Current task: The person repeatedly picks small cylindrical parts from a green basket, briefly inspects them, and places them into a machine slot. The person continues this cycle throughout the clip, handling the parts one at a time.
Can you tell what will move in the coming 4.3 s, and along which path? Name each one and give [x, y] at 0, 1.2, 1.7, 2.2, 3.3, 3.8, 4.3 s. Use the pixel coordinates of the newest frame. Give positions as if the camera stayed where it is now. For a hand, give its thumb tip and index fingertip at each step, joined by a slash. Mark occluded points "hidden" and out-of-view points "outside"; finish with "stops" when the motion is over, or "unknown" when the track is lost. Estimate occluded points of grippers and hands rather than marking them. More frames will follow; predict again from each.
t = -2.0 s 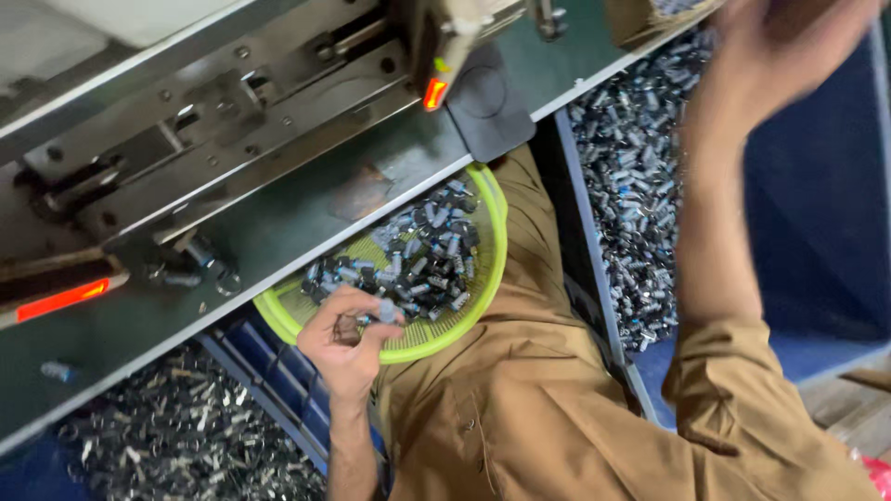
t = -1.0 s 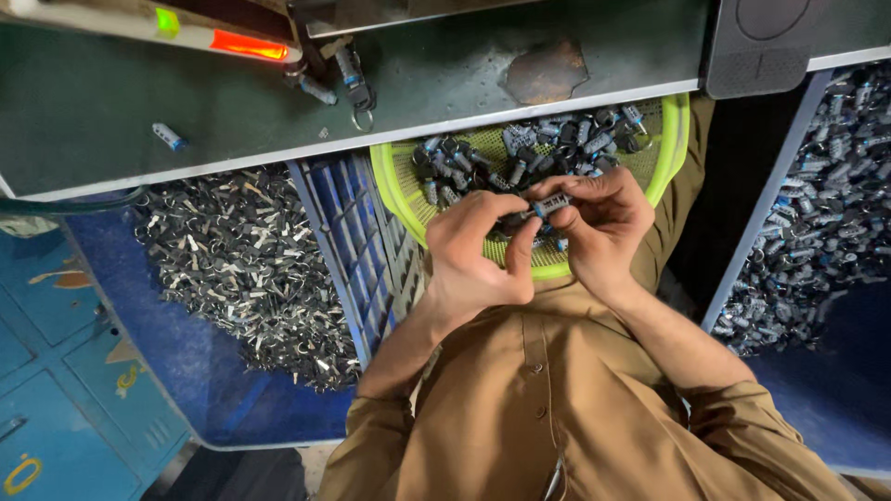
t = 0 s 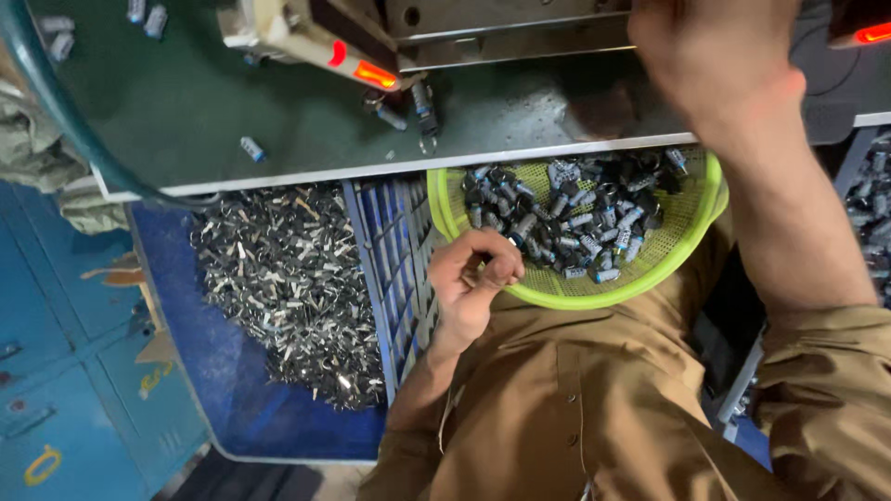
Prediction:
grey and blue lock cylinder: hidden hidden hidden hidden [593, 228] [654, 134] outside
black-headed key: hidden hidden hidden hidden [567, 251] [525, 240] [518, 203]
left hand: [506, 262]/[508, 261] [544, 252]/[534, 235] [537, 248]/[528, 233] [551, 208]/[544, 196] [555, 253]/[568, 229] [525, 241]/[534, 227] [533, 206]/[533, 221]
right hand: [680, 20]/[650, 21] [555, 234]/[594, 213] unknown

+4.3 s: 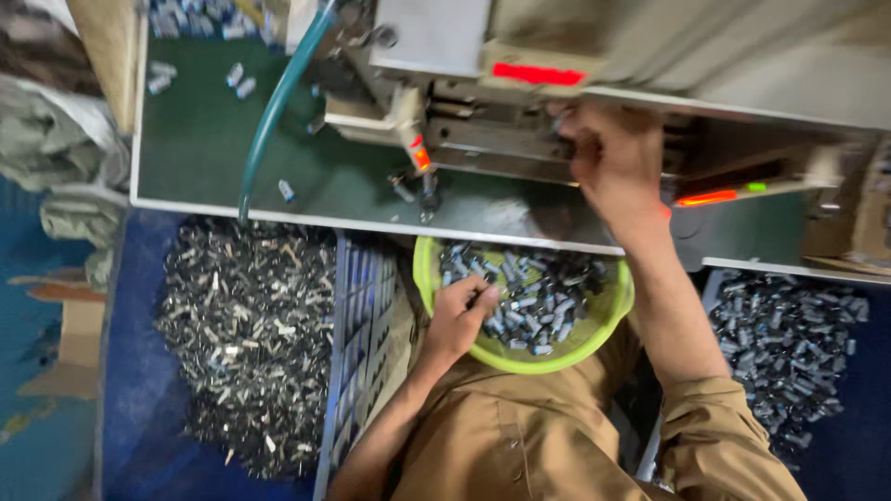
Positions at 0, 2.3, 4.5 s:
left hand: [492, 292]/[490, 305] [453, 314]/[466, 310] [537, 294]/[549, 287]
right hand: [588, 138]/[574, 131] [564, 213]/[582, 203] [562, 226]/[553, 212]

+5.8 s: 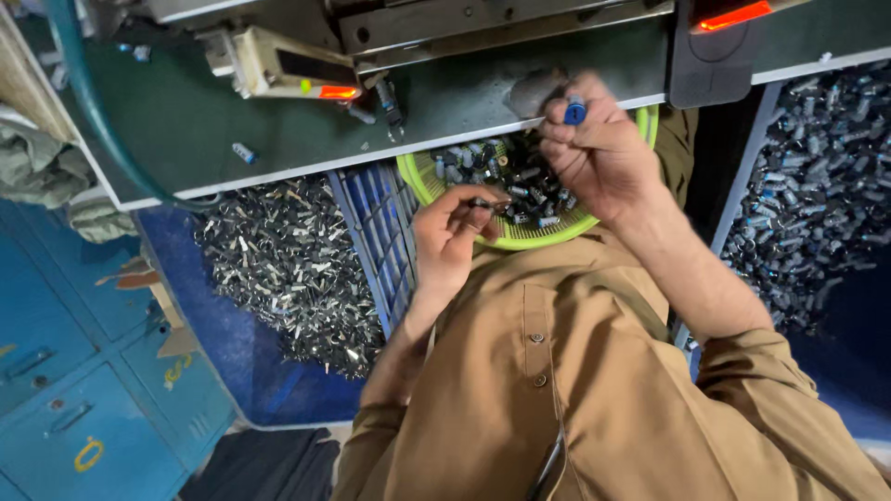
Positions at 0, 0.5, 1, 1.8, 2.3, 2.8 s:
grey and blue lock cylinder: [575, 111] [548, 177] hidden hidden hidden hidden
grey and blue lock cylinder: hidden [516, 217] [527, 202] [545, 180] hidden hidden
left hand: [486, 208]/[496, 199] [528, 223]/[530, 187] [535, 223]/[526, 205] [533, 194]/[521, 190] [528, 216]/[520, 197] [597, 147]/[589, 143]
right hand: [568, 130]/[580, 101] [550, 185]/[556, 168] outside [538, 181]/[568, 163] unknown

